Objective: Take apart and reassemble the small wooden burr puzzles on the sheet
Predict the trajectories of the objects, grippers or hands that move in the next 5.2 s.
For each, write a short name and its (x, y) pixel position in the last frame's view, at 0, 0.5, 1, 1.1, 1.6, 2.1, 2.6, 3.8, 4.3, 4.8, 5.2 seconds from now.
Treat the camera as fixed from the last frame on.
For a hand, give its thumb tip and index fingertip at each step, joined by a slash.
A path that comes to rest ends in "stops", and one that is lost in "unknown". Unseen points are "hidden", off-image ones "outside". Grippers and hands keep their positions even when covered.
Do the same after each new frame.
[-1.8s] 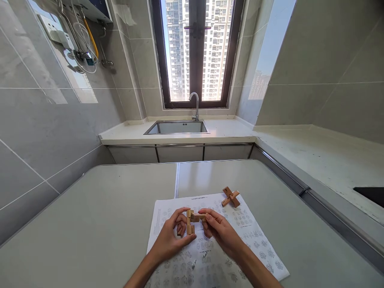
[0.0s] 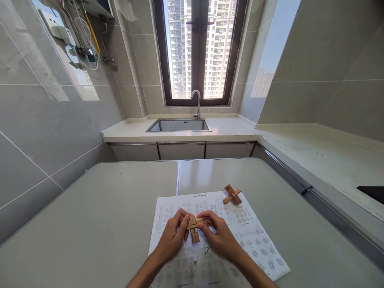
light wooden burr puzzle: (194, 226) (197, 233) (198, 229) (197, 228) (192, 219) (188, 216) (188, 213) (193, 220) (194, 221) (196, 223) (196, 226)
light wooden notched stick: hidden (182, 214) (182, 214) (182, 214) hidden hidden hidden (200, 221) (199, 221) hidden hidden
left hand: (189, 217)/(192, 224) (194, 223)/(195, 233) (203, 249)/(203, 221) (203, 243)/(203, 223) (198, 231)/(195, 214) (196, 223)/(193, 211) (197, 224)/(190, 205) (194, 230)/(195, 211) (195, 231)/(198, 212) (201, 241)/(200, 213) (197, 237)/(200, 215)
right hand: (199, 223)/(197, 221) (199, 223)/(197, 229) (202, 218)/(198, 221) (202, 217)/(198, 221) (205, 212)/(199, 224) (195, 232)/(193, 230) (197, 228)/(197, 226) (205, 224)/(196, 217) (203, 226)/(194, 221) (203, 218)/(201, 220) (202, 217)/(203, 230)

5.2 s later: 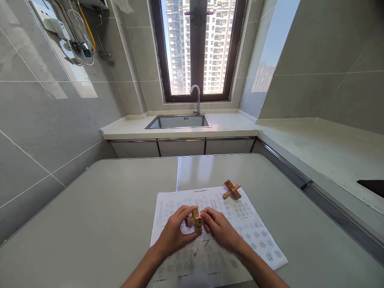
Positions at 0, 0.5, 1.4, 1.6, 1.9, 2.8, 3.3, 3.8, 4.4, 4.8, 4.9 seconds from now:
light wooden burr puzzle: (196, 220) (209, 199) (218, 188) stops
left hand: (197, 231)/(200, 209) (194, 218)/(194, 204) (195, 225)/(200, 230) stops
right hand: (201, 211)/(203, 224) (213, 199)/(211, 203) (204, 207)/(205, 211) (201, 218)/(200, 222) (202, 221)/(199, 225) (203, 219)/(200, 223) (203, 219)/(201, 224) (203, 219)/(200, 223) (203, 219)/(200, 224) (203, 219)/(199, 224) (200, 217)/(199, 221)

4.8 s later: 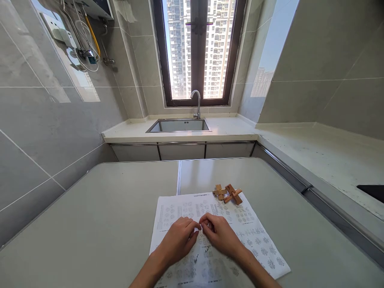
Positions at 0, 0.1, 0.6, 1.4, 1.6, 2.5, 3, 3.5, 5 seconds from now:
brown slotted wooden puzzle slat: (233, 194) (233, 194) (234, 194) (210, 198) (199, 206) (195, 226) (195, 228) (195, 226) (185, 212)
brown notched wooden puzzle slat: hidden hidden hidden hidden hidden (198, 220) (198, 223) (198, 222) (182, 213)
brown notched wooden puzzle slat: hidden hidden hidden (209, 201) (197, 209) (196, 231) (197, 234) (195, 235) (194, 224)
left hand: (195, 232)/(201, 233) (195, 232)/(201, 233) (195, 232)/(200, 235) (194, 225)/(197, 222) (195, 224)/(188, 206) (203, 243)/(199, 211) (203, 247)/(198, 215) (204, 250)/(199, 216) (174, 204)/(190, 208)
right hand: (203, 224)/(200, 229) (201, 222)/(200, 226) (237, 192)/(232, 199) (209, 208)/(206, 215) (204, 214)/(205, 226) (203, 215)/(203, 223) (203, 217)/(204, 225) (204, 215)/(203, 223) (202, 220)/(201, 222)

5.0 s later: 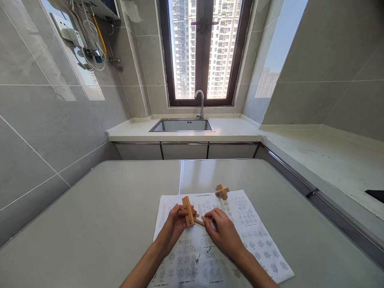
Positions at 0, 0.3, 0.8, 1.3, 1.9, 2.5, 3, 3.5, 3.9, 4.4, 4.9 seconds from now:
brown slotted wooden puzzle slat: (188, 211) (194, 214) (200, 218) (201, 217) (205, 212) (208, 213) (208, 212) (214, 207) (211, 206) (205, 209) (203, 211)
brown notched wooden puzzle slat: (185, 212) (190, 214) (196, 221) (198, 222) (195, 217) (197, 218) (197, 218) (195, 217) (196, 221) (193, 230) (194, 230)
left hand: (177, 202)/(192, 207) (191, 213)/(197, 206) (198, 226)/(199, 208) (199, 232)/(198, 209) (198, 222)/(201, 206) (199, 218)/(201, 232) (200, 218)/(203, 232) (197, 214)/(199, 231) (198, 214)/(196, 227) (192, 215)/(187, 225) (190, 217)/(185, 219)
right hand: (204, 219)/(204, 221) (207, 216)/(205, 212) (202, 228)/(198, 214) (203, 226)/(199, 215) (206, 221)/(202, 211) (207, 220)/(205, 216) (206, 220)/(206, 228) (211, 213)/(211, 220) (210, 212)/(210, 215) (211, 213)/(206, 208) (211, 214)/(206, 210)

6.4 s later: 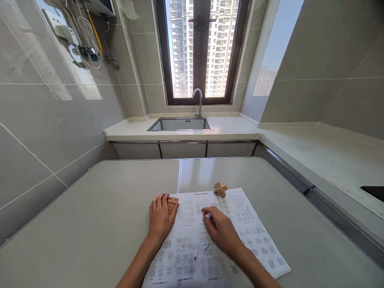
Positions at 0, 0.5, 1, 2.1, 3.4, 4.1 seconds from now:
light wooden burr puzzle: (220, 190) (220, 190) (220, 190) (220, 189) (220, 193) (197, 206)
left hand: (176, 203)/(170, 195) (195, 228)/(202, 222) (194, 228)/(200, 225) (193, 227)/(198, 227) (194, 227)/(198, 227) (187, 204)/(197, 209)
right hand: (206, 217)/(201, 214) (206, 217)/(200, 216) (209, 215)/(203, 206) (221, 206)/(213, 192) (221, 205)/(214, 195) (206, 228)/(196, 216)

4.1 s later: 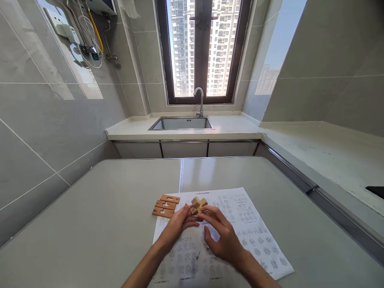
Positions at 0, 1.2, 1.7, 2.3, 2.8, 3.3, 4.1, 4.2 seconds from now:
light wooden burr puzzle: (199, 206) (200, 227) (200, 227) (198, 223) (201, 220) stops
left hand: (188, 203)/(199, 208) (208, 249)/(205, 216) (207, 249)/(204, 215) (207, 235)/(198, 218) (205, 232)/(202, 214) (199, 229)/(195, 227) (204, 230)/(195, 230) (204, 229)/(194, 230)
right hand: (208, 228)/(197, 215) (200, 238)/(200, 242) (202, 232)/(199, 231) (201, 229)/(200, 228) (209, 222)/(208, 221) (204, 220)/(202, 220) stops

